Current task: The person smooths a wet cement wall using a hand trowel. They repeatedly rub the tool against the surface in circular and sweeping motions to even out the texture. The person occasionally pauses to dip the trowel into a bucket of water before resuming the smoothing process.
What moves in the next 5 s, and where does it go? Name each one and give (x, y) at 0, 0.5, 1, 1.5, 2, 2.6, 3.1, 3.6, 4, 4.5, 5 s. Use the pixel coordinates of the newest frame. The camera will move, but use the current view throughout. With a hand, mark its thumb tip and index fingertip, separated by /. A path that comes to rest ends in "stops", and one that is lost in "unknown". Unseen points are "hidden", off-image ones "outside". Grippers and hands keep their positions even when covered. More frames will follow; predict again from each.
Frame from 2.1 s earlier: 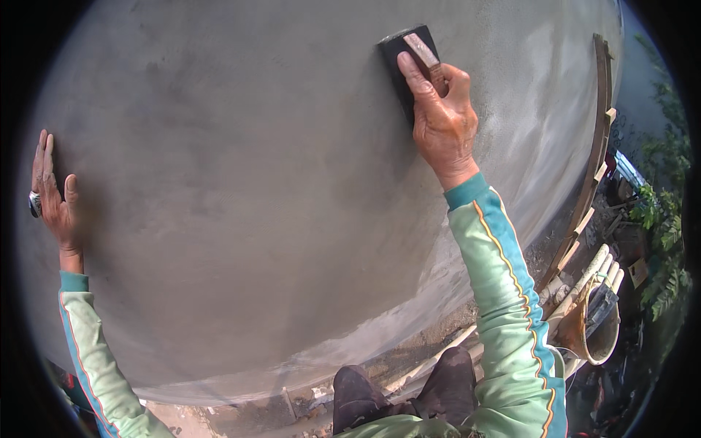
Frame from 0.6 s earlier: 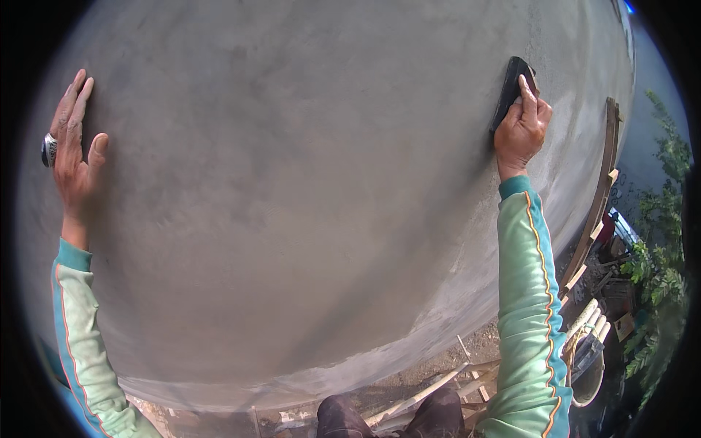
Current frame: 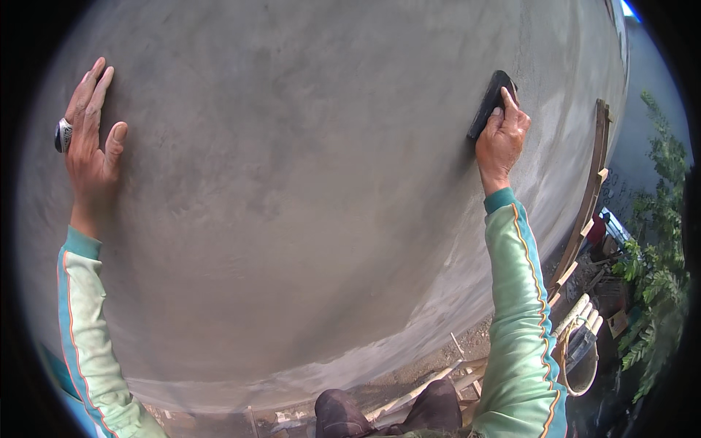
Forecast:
black hand trowel with wooden handle: (493, 105) (524, 68) (512, 59) (483, 33) (468, 31) (415, 154) (450, 175) (504, 158) (492, 158) (497, 149) (460, 203)
right hand: (498, 110)/(502, 87) (528, 71)/(530, 53) (513, 64)/(516, 46) (488, 34)/(484, 10) (467, 38)/(463, 7) (416, 174)/(407, 153) (446, 190)/(450, 167) (502, 163)/(511, 138) (493, 163)/(498, 137) (493, 158)/(499, 134) (456, 206)/(464, 183)

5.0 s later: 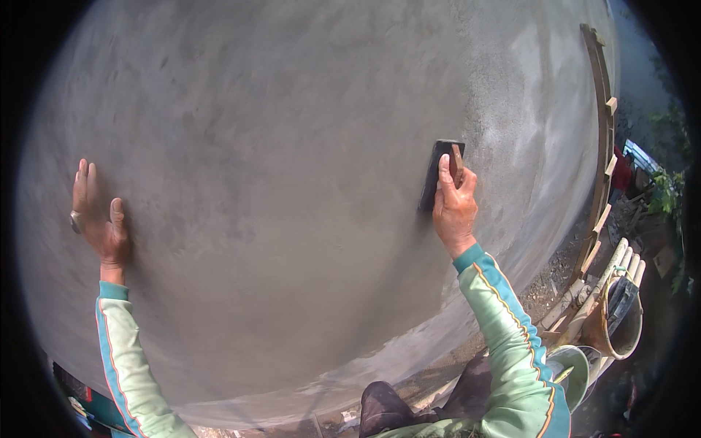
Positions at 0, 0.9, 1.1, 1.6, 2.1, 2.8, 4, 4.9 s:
black hand trowel with wooden handle: (442, 175) (422, 194) (418, 178) (436, 153) (406, 104) (440, 81) outside (431, 277)
right hand: (442, 179)/(438, 154) (435, 191)/(431, 164) (425, 190)/(409, 164) (442, 156)/(430, 124) (414, 111)/(398, 82) (446, 84)/(437, 54) outside (435, 273)/(450, 259)

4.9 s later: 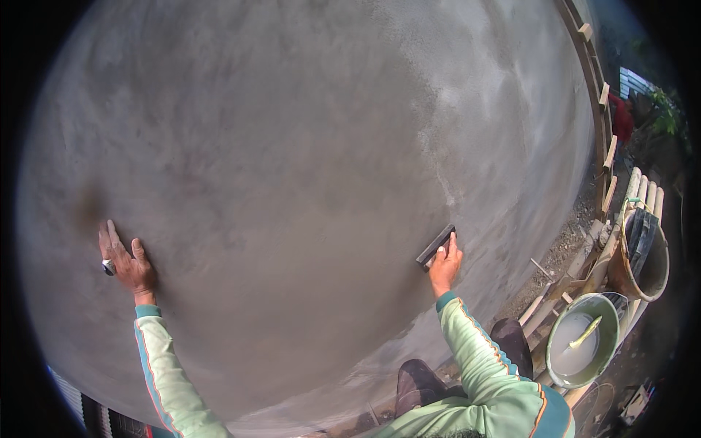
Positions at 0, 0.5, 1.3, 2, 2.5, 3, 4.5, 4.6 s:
black hand trowel with wooden handle: (436, 247) (310, 181) (417, 200) (389, 215) (404, 198) (410, 191) (397, 196) (437, 187)
right hand: (440, 243)/(451, 226) (333, 196)/(311, 175) (421, 205)/(432, 178) (408, 205)/(408, 178) (413, 193)/(402, 171) (411, 187)/(409, 160) (406, 199)/(391, 179) (434, 183)/(433, 160)

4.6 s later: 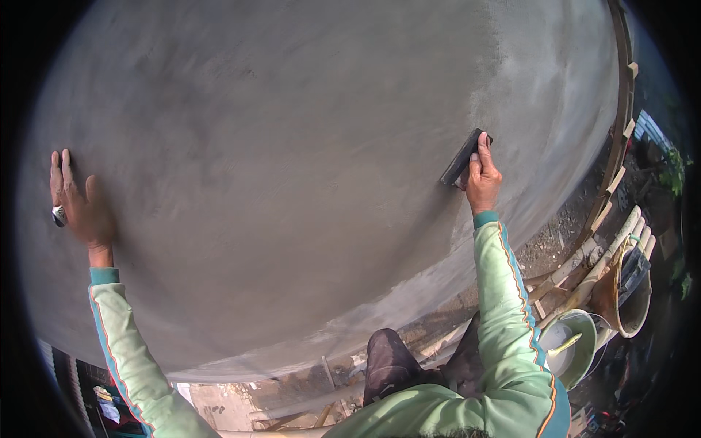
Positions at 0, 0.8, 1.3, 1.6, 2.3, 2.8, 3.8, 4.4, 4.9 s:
black hand trowel with wooden handle: (466, 159) (450, 143) (456, 124) (414, 127) (318, 130) (301, 183) (426, 149) (426, 187) (429, 197)
right hand: (462, 154)/(469, 129) (453, 141)/(454, 111) (459, 114)/(461, 87) (421, 120)/(410, 92) (337, 126)/(304, 97) (318, 182)/(292, 153) (425, 148)/(423, 121) (436, 183)/(443, 154) (441, 186)/(450, 158)

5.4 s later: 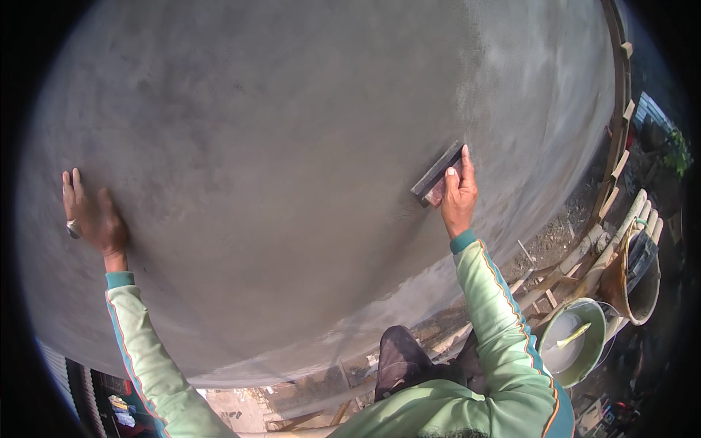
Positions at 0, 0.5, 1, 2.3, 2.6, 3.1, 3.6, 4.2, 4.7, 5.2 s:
black hand trowel with wooden handle: (438, 175) (417, 157) (374, 134) (210, 124) (391, 49) (166, 106) (433, 9) outside (354, 25) outside
left hand: (101, 185)/(77, 165) (100, 180)/(76, 160) (103, 179)/(78, 159) (110, 180)/(81, 161) (100, 197)/(71, 182) (103, 189)/(76, 174) (98, 195)/(72, 183) stops
right hand: (442, 172)/(457, 146) (424, 155)/(446, 127) (383, 135)/(385, 96) (228, 136)/(191, 110) (402, 40)/(398, 10) (177, 102)/(152, 76) outside unknown

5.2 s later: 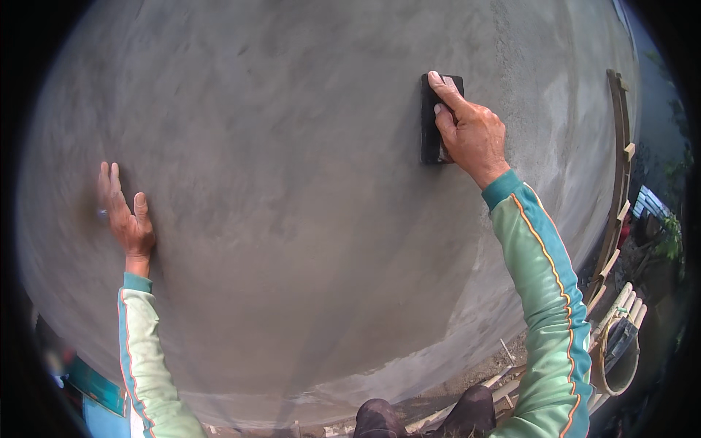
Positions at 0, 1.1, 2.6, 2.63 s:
black hand trowel with wooden handle: (442, 118) (504, 101) (314, 133) (315, 115)
right hand: (446, 98)/(436, 69) (507, 87)/(510, 68) (364, 281)/(370, 242) (376, 297)/(382, 262)

